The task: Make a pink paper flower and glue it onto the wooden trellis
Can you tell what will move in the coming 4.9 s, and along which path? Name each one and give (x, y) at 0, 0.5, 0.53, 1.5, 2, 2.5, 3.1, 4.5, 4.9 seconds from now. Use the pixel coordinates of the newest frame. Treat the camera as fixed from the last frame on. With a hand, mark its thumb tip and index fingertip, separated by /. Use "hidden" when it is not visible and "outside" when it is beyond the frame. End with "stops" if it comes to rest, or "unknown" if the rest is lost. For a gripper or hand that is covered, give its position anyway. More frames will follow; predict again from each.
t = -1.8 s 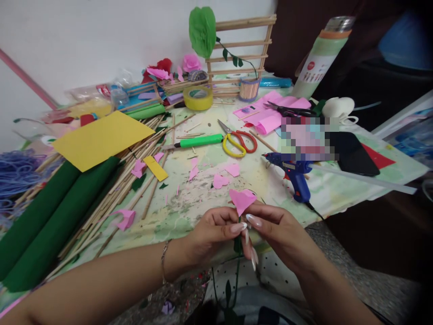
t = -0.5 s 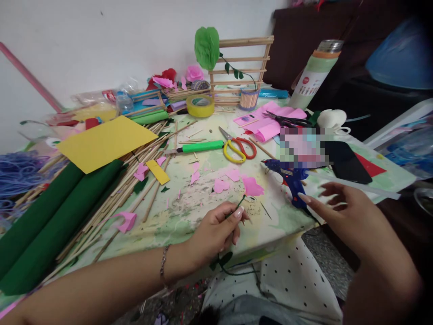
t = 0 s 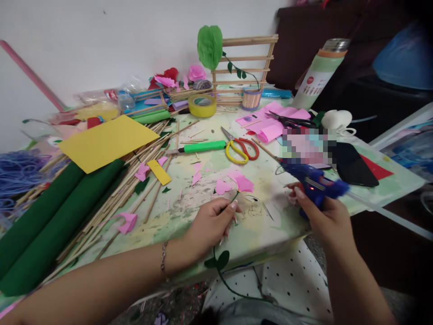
pink paper flower on green stem: (239, 191) (237, 191) (237, 191) (238, 191) (237, 185) (231, 187) (242, 190) (245, 170) (255, 177)
blue hot glue gun: (313, 182) (284, 227) (283, 226) (281, 224) (311, 229) (294, 192) (282, 168) (289, 173) (289, 173)
left hand: (238, 202)/(240, 214) (238, 202)/(240, 216) (239, 202)/(240, 216) (237, 203)/(240, 217) (234, 199)/(236, 208) (238, 207)/(240, 205) (240, 211)/(248, 219) (236, 194)/(245, 196) (247, 202)/(234, 199)
right hand: (294, 191)/(294, 193) (268, 233)/(272, 231) (268, 231)/(272, 231) (266, 225)/(280, 236) (281, 227)/(293, 238) unknown

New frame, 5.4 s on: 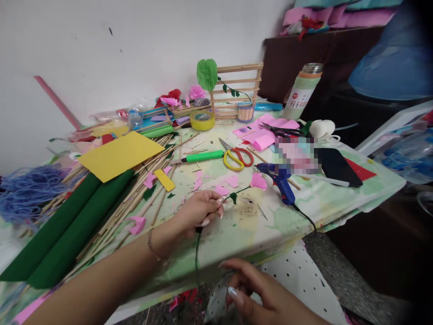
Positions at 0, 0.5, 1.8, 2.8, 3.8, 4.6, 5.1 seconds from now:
pink paper flower on green stem: (249, 187) (208, 173) (214, 182) (216, 189) (220, 193) (223, 194) (224, 193)
heart-shaped pink paper petal: (221, 190) (221, 190) (220, 180) (223, 184) hidden hidden hidden
left hand: (229, 202)/(224, 204) (182, 199)/(182, 192) (190, 197)/(190, 198) (195, 201)/(192, 202) (199, 205)/(197, 209) stops
right hand: (231, 295)/(218, 269) (243, 235)/(237, 229) (227, 184)/(225, 176) (227, 186)/(223, 188) (224, 191)/(222, 193) (225, 193)/(227, 195) (226, 196)/(219, 180)

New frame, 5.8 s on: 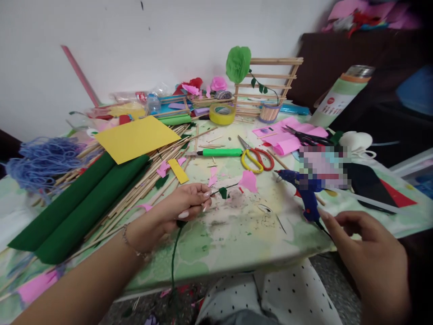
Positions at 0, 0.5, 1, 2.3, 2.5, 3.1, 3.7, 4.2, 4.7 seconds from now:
pink paper flower on green stem: (239, 184) (242, 181) (256, 163) (254, 186) (255, 186) (254, 186) (236, 166) (236, 168) (234, 170)
blue hot glue gun: (304, 188) (304, 185) (378, 218) (323, 229) (323, 229) (352, 225) (310, 188) (328, 192) (328, 192)
heart-shaped pink paper petal: (249, 183) (249, 183) (249, 183) (249, 183) (249, 183) (249, 183) (249, 183) (249, 183) (267, 185)
left hand: (213, 197)/(210, 196) (210, 193)/(210, 196) (189, 166)/(194, 171) (194, 186)/(204, 193) (195, 185)/(204, 194) (198, 184)/(205, 192) (188, 163)/(193, 165) (190, 165)/(195, 170) (189, 167)/(194, 173)
right hand: (320, 214)/(332, 222) (292, 195)/(294, 198) (317, 217)/(318, 211) (287, 227)/(285, 220) (288, 226)/(285, 223) (302, 224)/(303, 224) (296, 196)/(302, 204) (273, 198)/(264, 201) (265, 183)/(270, 183)

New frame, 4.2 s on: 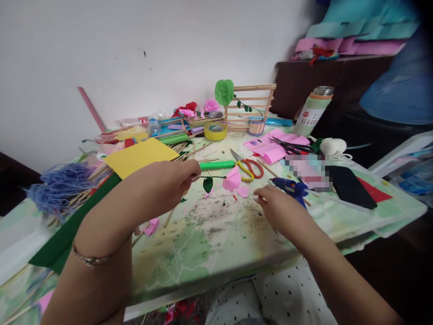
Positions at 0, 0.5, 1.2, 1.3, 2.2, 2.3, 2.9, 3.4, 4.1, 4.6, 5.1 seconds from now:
pink paper flower on green stem: (225, 178) (224, 179) (231, 186) (230, 186) (236, 162) (245, 152) (293, 170) (304, 177) (257, 143) (274, 231) (267, 213)
heart-shaped pink paper petal: (243, 191) (255, 190) (241, 185) (239, 186) hidden hidden hidden hidden hidden hidden hidden
left hand: (187, 178)/(192, 182) (186, 180)/(191, 184) (189, 187)/(199, 192) (188, 187)/(200, 193) (205, 170)/(206, 175) (208, 165)/(210, 169) (233, 206)/(243, 194) (243, 221)/(252, 207) (235, 167)/(224, 175) (249, 217)/(243, 213) (255, 211)/(247, 211)
right hand: (261, 202)/(255, 205) (252, 189)/(257, 189) (245, 184)/(247, 187) (243, 185)/(245, 188) (244, 211)/(247, 199) (248, 196)/(242, 187) (319, 172)/(286, 164) (318, 170)/(295, 166) (263, 192)/(253, 192) unknown

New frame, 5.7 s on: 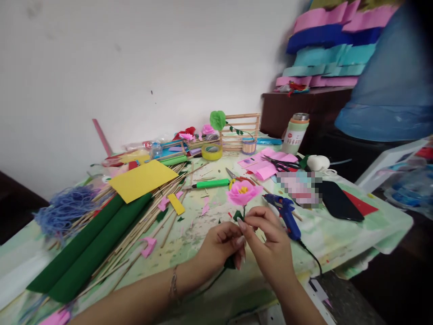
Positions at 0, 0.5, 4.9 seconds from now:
pink paper flower on green stem: (244, 202) (231, 212) (232, 232)
left hand: (247, 238)/(240, 243) (232, 249)/(233, 255) (234, 271)/(236, 282)
right hand: (242, 223)/(240, 229) (227, 225)/(223, 223) unknown

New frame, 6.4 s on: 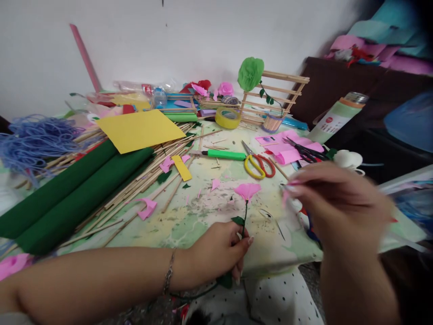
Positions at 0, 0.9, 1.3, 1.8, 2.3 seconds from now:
right hand: (280, 189)/(286, 183) (248, 188)/(247, 175) (254, 186)/(256, 170) (261, 205)/(254, 202) (260, 204)/(254, 201)

